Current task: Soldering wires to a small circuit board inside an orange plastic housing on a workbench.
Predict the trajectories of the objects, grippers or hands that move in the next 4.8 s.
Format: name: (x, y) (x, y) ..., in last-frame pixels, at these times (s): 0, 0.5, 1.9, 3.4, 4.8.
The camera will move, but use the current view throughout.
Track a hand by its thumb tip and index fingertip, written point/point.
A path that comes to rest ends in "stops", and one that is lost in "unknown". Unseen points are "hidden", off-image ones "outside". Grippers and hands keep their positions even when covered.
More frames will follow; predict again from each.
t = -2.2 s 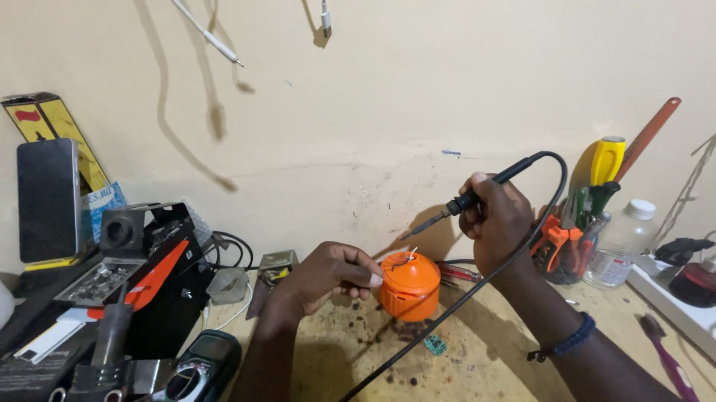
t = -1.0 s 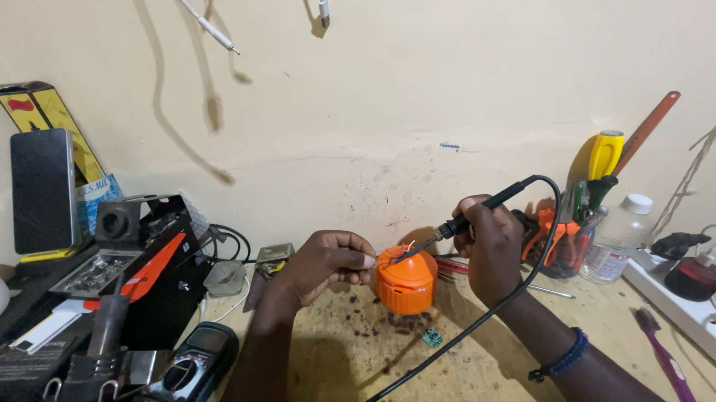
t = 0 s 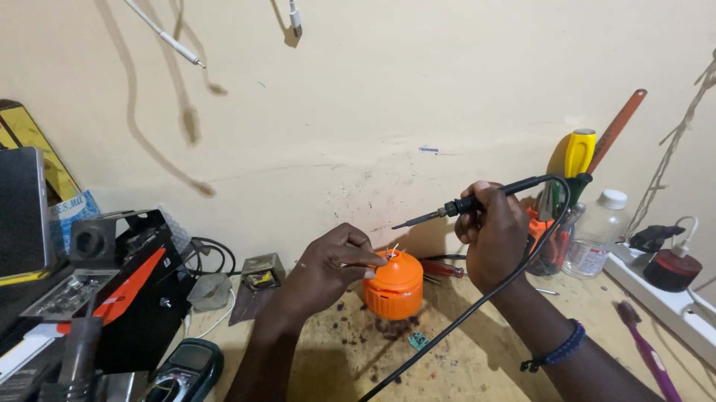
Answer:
black soldering iron: (467, 204) (466, 203) (452, 212) (452, 210) (410, 235)
tangle of solder wire: (349, 266) (354, 260) (347, 297) (332, 257) (358, 256)
left hand: (373, 268)/(384, 257) (379, 261)/(382, 252) (334, 244)/(341, 240) (345, 250)/(349, 240) (385, 259)/(384, 256)
right hand: (480, 185)/(465, 196) (477, 185)/(462, 195) (458, 195)/(448, 208) (463, 197)/(451, 203) (395, 256)/(388, 230)

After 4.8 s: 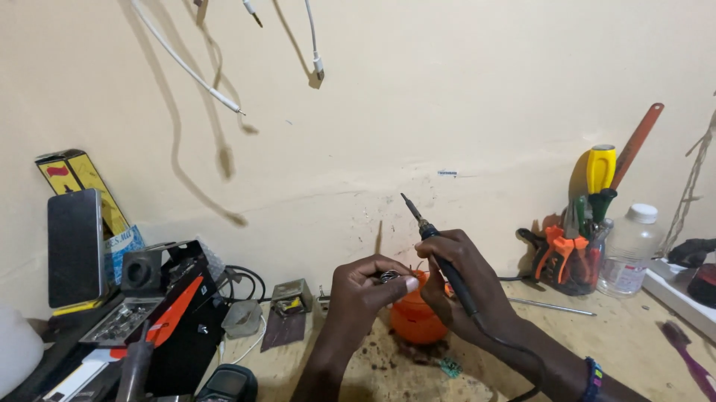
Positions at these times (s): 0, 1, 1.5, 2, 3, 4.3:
black soldering iron: (440, 255) (476, 210) (489, 225) (486, 236) (480, 247) (475, 248)
tangle of solder wire: (388, 277) (374, 289) (376, 294) (381, 282) (375, 293) (379, 294)
left hand: (415, 279)/(414, 276) (382, 274)/(388, 266) (388, 278)/(388, 279) (403, 287)/(386, 293) (400, 299)/(397, 297) (403, 297)/(399, 296)
right hand: (426, 275)/(417, 251) (491, 193)/(467, 203) (504, 205)/(484, 220) (488, 217)/(476, 234) (486, 222)/(476, 247) (480, 221)/(469, 251)

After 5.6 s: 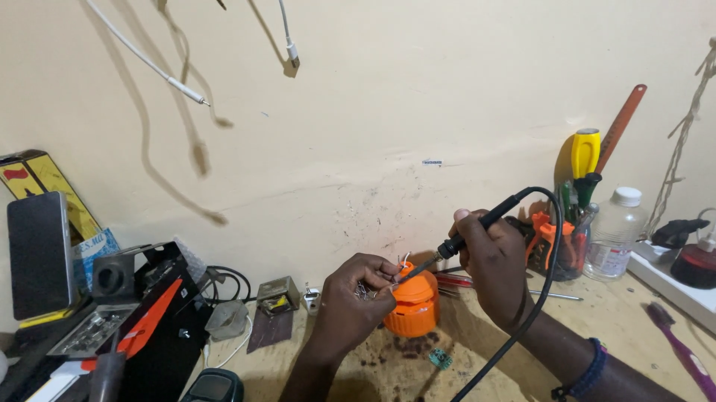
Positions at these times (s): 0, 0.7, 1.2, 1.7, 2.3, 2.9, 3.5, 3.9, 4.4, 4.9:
black soldering iron: (460, 240) (460, 240) (461, 240) (474, 213) (267, 276) (252, 265) (280, 172) (130, 205) (7, 268) (81, 292)
tangle of solder wire: (365, 290) (364, 291) (364, 290) (340, 280) hidden hidden (352, 289) hidden hidden hidden
left hand: (387, 295)/(385, 292) (388, 293)/(388, 290) (389, 293)/(384, 293) (361, 272)/(361, 272) (380, 308)/(372, 313) (375, 293)/(368, 278) (355, 290)/(352, 289) (357, 301)/(353, 303) (338, 365)/(335, 370) unknown
right hand: (462, 213)/(453, 246) (463, 211)/(454, 245) (464, 211)/(457, 244) (485, 184)/(471, 208) (227, 298)/(243, 295) (213, 272)/(234, 301) (242, 170)/(284, 191) (76, 211)/(132, 234) outside/(24, 276) (84, 293)/(89, 277)

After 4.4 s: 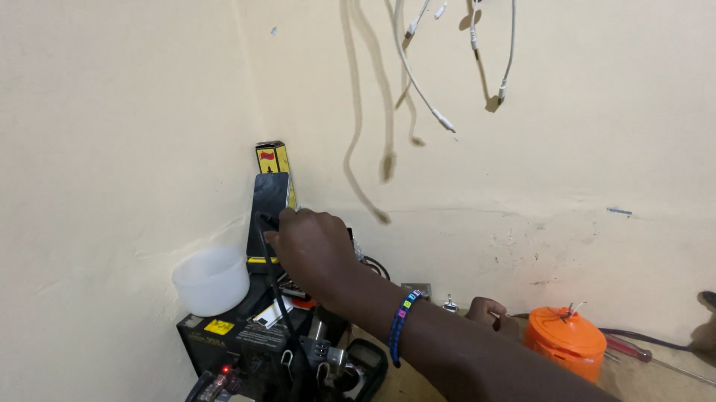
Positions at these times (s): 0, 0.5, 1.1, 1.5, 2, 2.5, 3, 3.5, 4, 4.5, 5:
black soldering iron: (272, 224) (297, 254) (290, 265) stops
small green circuit board: outside outside outside outside outside (619, 369) (622, 310) (600, 324) (600, 326) (601, 320) (606, 318)
orange plastic housing: (566, 341) (566, 341) (566, 341) (566, 341) (566, 341) (566, 341) (566, 341) (594, 359) (598, 362) stops
tangle of solder wire: hidden hidden (506, 338) (540, 346) hidden hidden hidden hidden hidden hidden hidden
right hand: (273, 233)/(289, 233) (311, 256)/(312, 244) (596, 252)/(584, 241) (635, 312)/(620, 311) outside outside (634, 313)/(644, 314) (613, 319)/(609, 319) (614, 319)/(604, 321) (618, 329)/(602, 312) (621, 329)/(610, 307)

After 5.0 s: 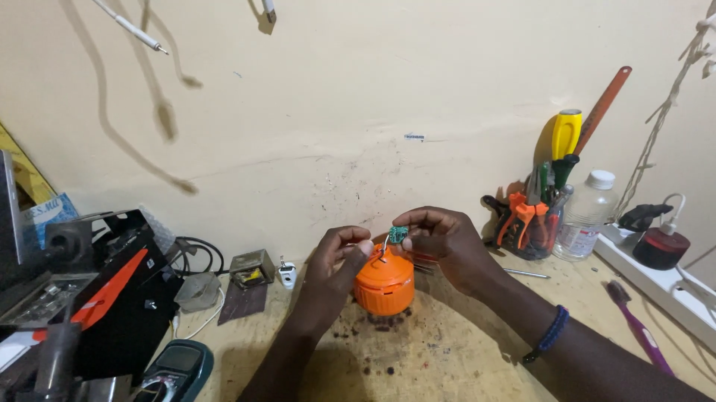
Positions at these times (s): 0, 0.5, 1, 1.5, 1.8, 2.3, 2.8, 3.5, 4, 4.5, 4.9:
black soldering iron: (27, 268) (27, 268) (27, 268) (27, 268) (27, 268) (27, 268) (27, 268) (27, 268) (27, 268) (9, 297) outside
small green circuit board: (398, 234) (404, 224) (398, 236) (393, 245) (394, 246) (383, 247) (331, 223) (341, 229) (293, 208) (328, 216) (317, 216)
left hand: (367, 245)/(369, 235) (358, 237)/(365, 235) (375, 244)/(383, 244) (380, 254)/(387, 257) (380, 256)/(387, 259) (374, 249)/(375, 249) (320, 228)/(326, 233) (327, 228)/(325, 220) (279, 212)/(276, 198) (303, 223)/(307, 207) (299, 222)/(300, 210)
right hand: (403, 241)/(396, 224) (408, 236)/(404, 211) (405, 237)/(391, 224) (400, 246)/(384, 229) (402, 239)/(386, 233) (391, 255)/(380, 233) (374, 195)/(375, 211) (377, 209)/(371, 206) (282, 250)/(271, 246) (39, 294)/outside outside

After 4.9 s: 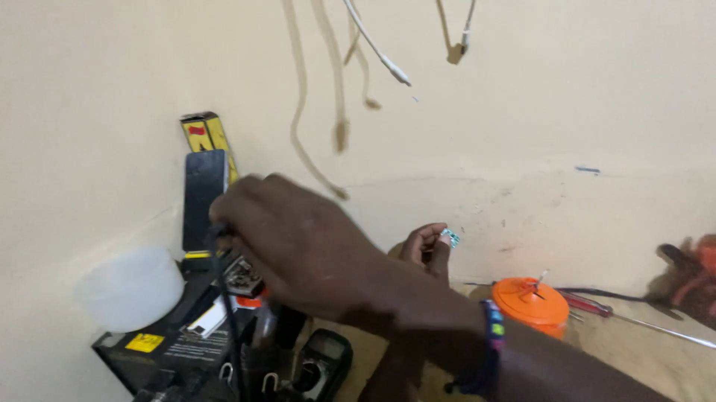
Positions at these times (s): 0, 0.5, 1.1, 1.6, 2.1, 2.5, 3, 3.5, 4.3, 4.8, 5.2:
black soldering iron: (222, 229) (676, 164) (631, 224) (638, 243) (639, 243) (642, 237) (629, 244) (632, 236) (580, 256) (597, 246) (598, 244)
small green circuit board: (450, 237) (506, 260) (508, 261) (513, 236) (529, 257) (537, 257) (536, 257) (540, 267) (552, 269) (569, 264) (565, 264)
left hand: (446, 241)/(446, 230) (492, 260)/(504, 244) (514, 263)/(512, 249) (515, 248)/(511, 226) (534, 265)/(530, 240) (541, 266)/(539, 240) (536, 267)/(538, 239) (532, 272)/(541, 246) (541, 271)/(534, 245) (544, 263)/(543, 271) (542, 298)/(546, 282)
right hand: (228, 241)/(228, 223) outside/(708, 152) (626, 217)/(656, 219) (629, 231)/(637, 232) (641, 231)/(653, 228) (639, 229)/(657, 228) (608, 245)/(628, 233) (597, 257)/(600, 237) (565, 278)/(560, 248) (578, 273)/(576, 240) (577, 272)/(578, 238)

